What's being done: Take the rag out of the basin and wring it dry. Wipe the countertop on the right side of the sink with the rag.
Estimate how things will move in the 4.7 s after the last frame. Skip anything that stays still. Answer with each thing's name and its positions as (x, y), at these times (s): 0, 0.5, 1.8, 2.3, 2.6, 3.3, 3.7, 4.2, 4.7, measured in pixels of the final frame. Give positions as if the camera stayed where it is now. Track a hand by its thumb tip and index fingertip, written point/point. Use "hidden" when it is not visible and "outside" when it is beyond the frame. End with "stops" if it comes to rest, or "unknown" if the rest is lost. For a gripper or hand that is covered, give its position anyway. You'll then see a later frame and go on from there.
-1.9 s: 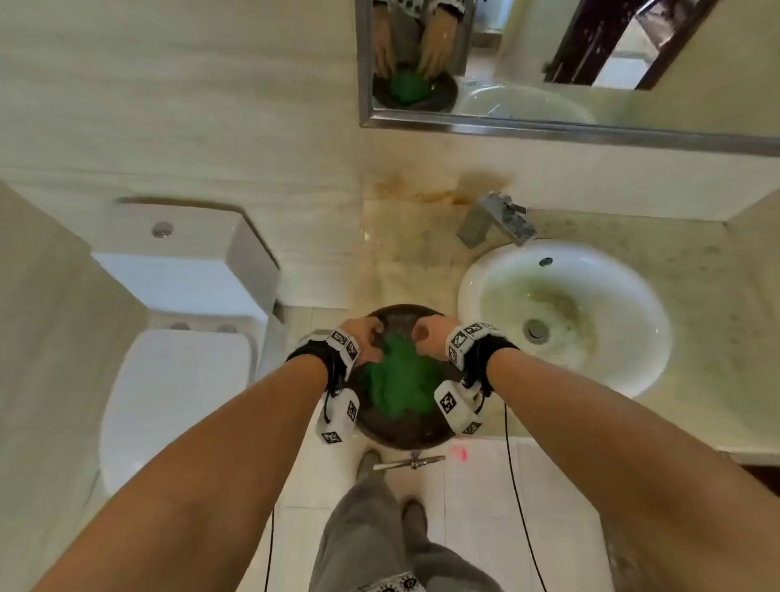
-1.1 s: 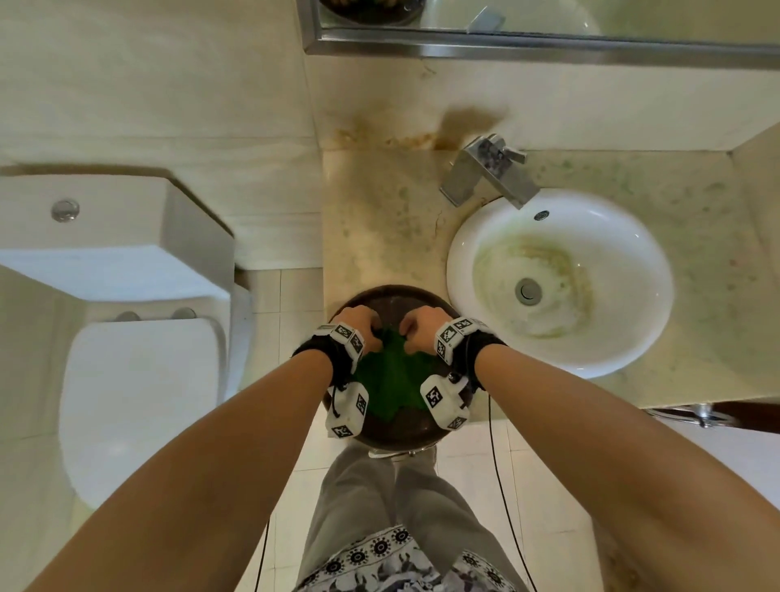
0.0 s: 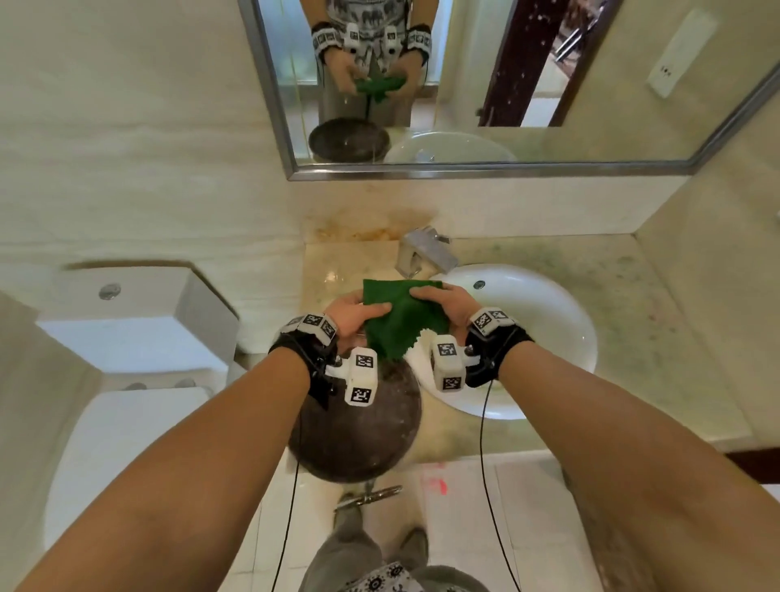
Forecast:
green rag: (400, 314) (443, 306) (433, 351) (454, 401) (449, 398) (430, 407) (428, 429) (442, 454) (474, 432)
left hand: (390, 307)/(390, 299) (411, 311)/(422, 285) (415, 364)/(417, 358) (392, 415)/(383, 382) (402, 437)/(388, 386) (400, 445)/(383, 397) (400, 444)/(383, 396) (399, 444)/(382, 395) (428, 428)/(416, 389)
right hand: (409, 293)/(410, 294) (458, 313)/(451, 299) (428, 362)/(432, 348) (464, 414)/(458, 391) (470, 410)/(455, 390) (458, 419)/(435, 406) (453, 439)/(423, 425) (474, 454)/(442, 452) (499, 438)/(481, 428)

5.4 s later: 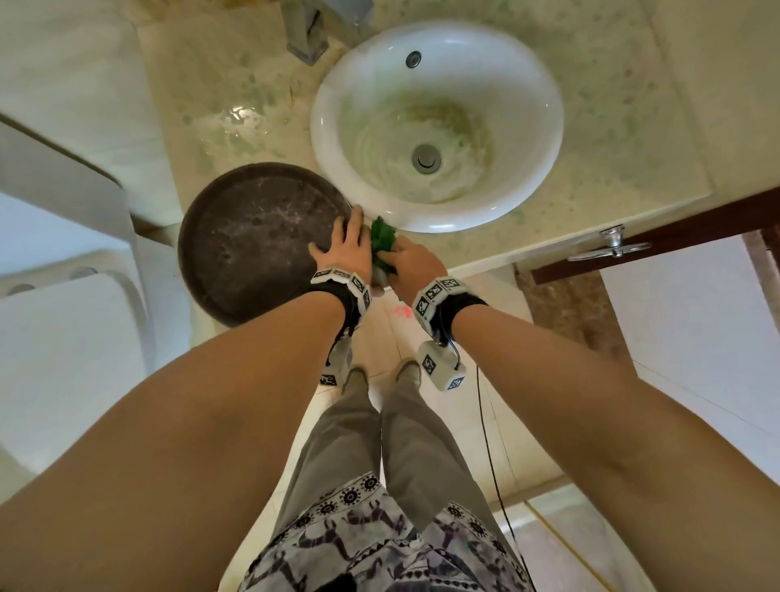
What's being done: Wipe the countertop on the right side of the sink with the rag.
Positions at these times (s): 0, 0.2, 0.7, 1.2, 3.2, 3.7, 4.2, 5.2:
green rag: (383, 240) (394, 237) (454, 229) (501, 217) (505, 215) (527, 217) (605, 147) (556, 193)
left hand: (382, 294)/(365, 227) (382, 294)/(365, 229) (380, 296)/(364, 230) (377, 269)/(364, 225) unknown
right hand: (382, 266)/(376, 256) (398, 263)/(388, 247) (466, 254)/(454, 235) (500, 243)/(497, 234) (506, 257)/(501, 228) (543, 229)/(523, 213) (621, 170)/(604, 150) (578, 210)/(553, 200)

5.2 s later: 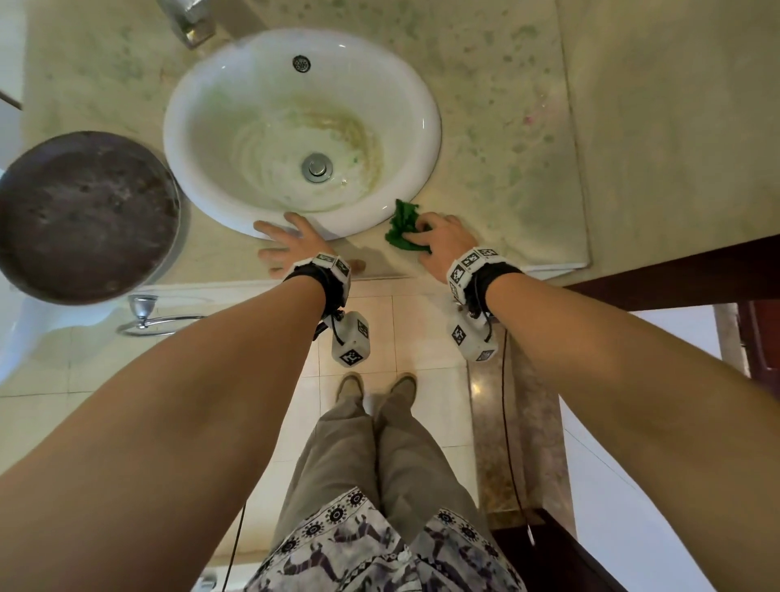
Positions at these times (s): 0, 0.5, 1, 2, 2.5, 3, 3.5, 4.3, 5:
green rag: (405, 227) (432, 226) (368, 245) (560, 221) (555, 214) (502, 213) (460, 224) (475, 212) (398, 235)
left hand: (351, 264)/(286, 215) (354, 254)/(289, 217) (324, 251)/(288, 215) (427, 262)/(409, 186) (411, 253)/(397, 179) (418, 265)/(397, 179) (405, 251)/(398, 177) (383, 262)/(387, 185) (385, 260)/(390, 183)
right hand: (422, 250)/(404, 233) (436, 256)/(427, 230) (388, 271)/(365, 253) (566, 244)/(564, 224) (550, 241)/(557, 217) (517, 243)/(497, 218) (472, 251)/(458, 221) (477, 247)/(473, 212) (394, 257)/(379, 240)

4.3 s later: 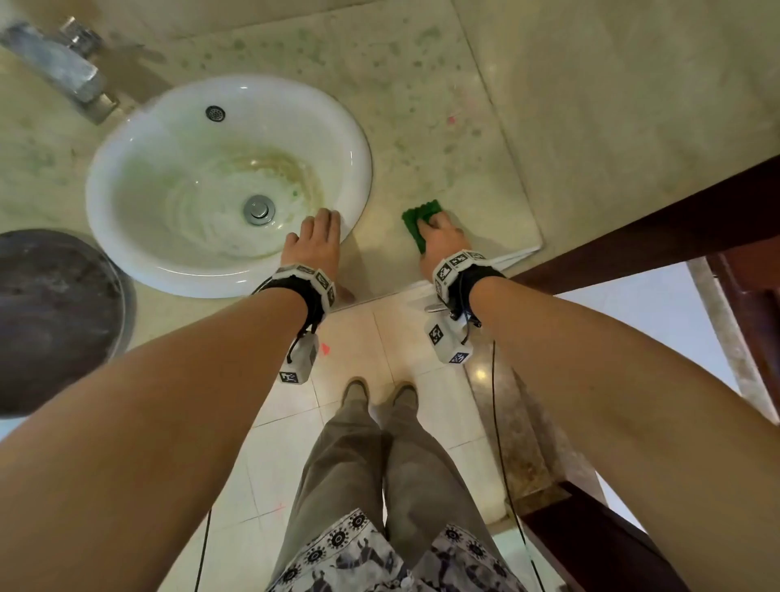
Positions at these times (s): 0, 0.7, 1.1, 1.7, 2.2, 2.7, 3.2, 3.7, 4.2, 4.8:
green rag: (420, 221) (350, 262) (426, 233) (496, 200) (489, 148) (428, 167) (458, 184) (411, 163) (470, 171) (442, 111)
left hand: (343, 291)/(328, 215) (343, 289)/(329, 213) (352, 283)/(334, 220) (387, 225)/(364, 164) (385, 225)/(359, 145) (395, 236)/(360, 145) stops
right hand: (431, 254)/(419, 220) (350, 284)/(333, 271) (443, 266)/(419, 234) (507, 202)/(496, 185) (493, 163)/(494, 152) (445, 180)/(427, 161) (471, 209)/(458, 179) (432, 189)/(411, 157) (480, 200)/(471, 168) (447, 130)/(450, 113)

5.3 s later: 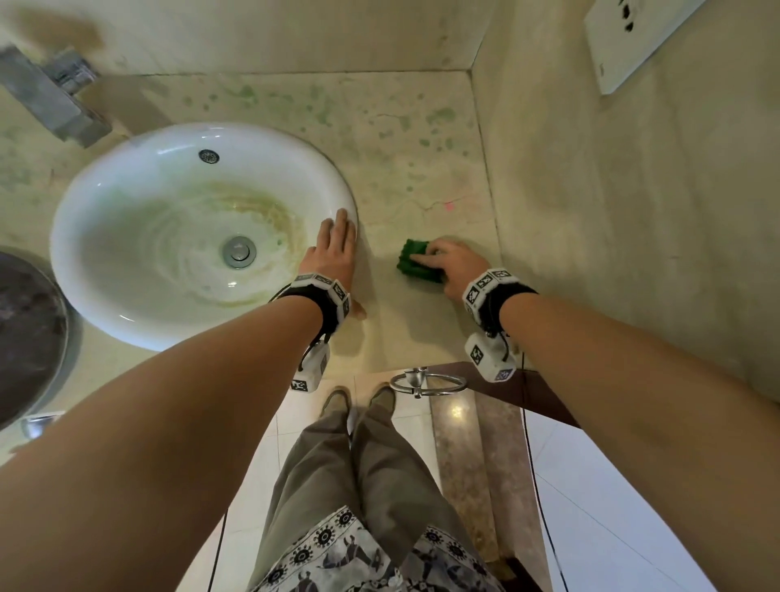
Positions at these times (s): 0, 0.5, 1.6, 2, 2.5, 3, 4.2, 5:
green rag: (418, 260) (375, 209) (472, 244) (422, 265) (382, 297) (452, 224) (398, 156) (374, 158)
left hand: (363, 320)/(346, 221) (361, 318)/(346, 219) (355, 299)/(346, 219) (354, 292)/(348, 218) (346, 290)/(345, 221) (353, 252)/(342, 188) (357, 231)/(325, 155) (362, 229)/(319, 157)
right hand: (446, 275)/(413, 253) (394, 227)/(373, 204) (481, 265)/(478, 234) (435, 294)/(416, 259) (403, 309)/(378, 287) (458, 221)/(448, 220) (414, 178)/(400, 155) (396, 179)/(372, 159)

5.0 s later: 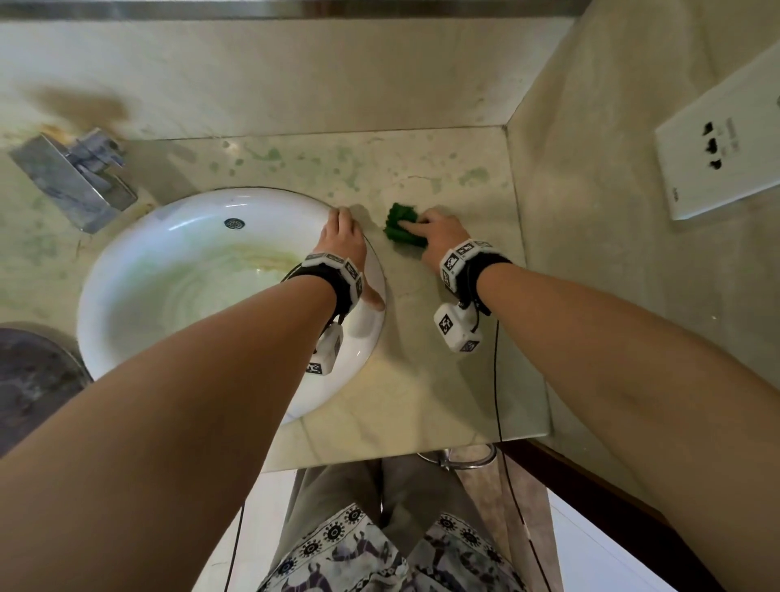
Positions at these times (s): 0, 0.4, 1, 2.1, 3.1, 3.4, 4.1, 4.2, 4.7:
green rag: (403, 225) (412, 284) (450, 272) (499, 171) (479, 148) (431, 136) (403, 193) (399, 206) (453, 180)
left hand: (393, 308)/(347, 224) (392, 309)/(348, 224) (387, 301)/(349, 226) (376, 259)/(324, 203) stops
right hand: (426, 247)/(401, 224) (451, 282)/(409, 283) (476, 275)/(443, 259) (488, 205)/(505, 186) (471, 175)/(483, 154) (423, 145)/(435, 131) (430, 207)/(399, 195) (427, 218)/(396, 208) (470, 195)/(455, 171)

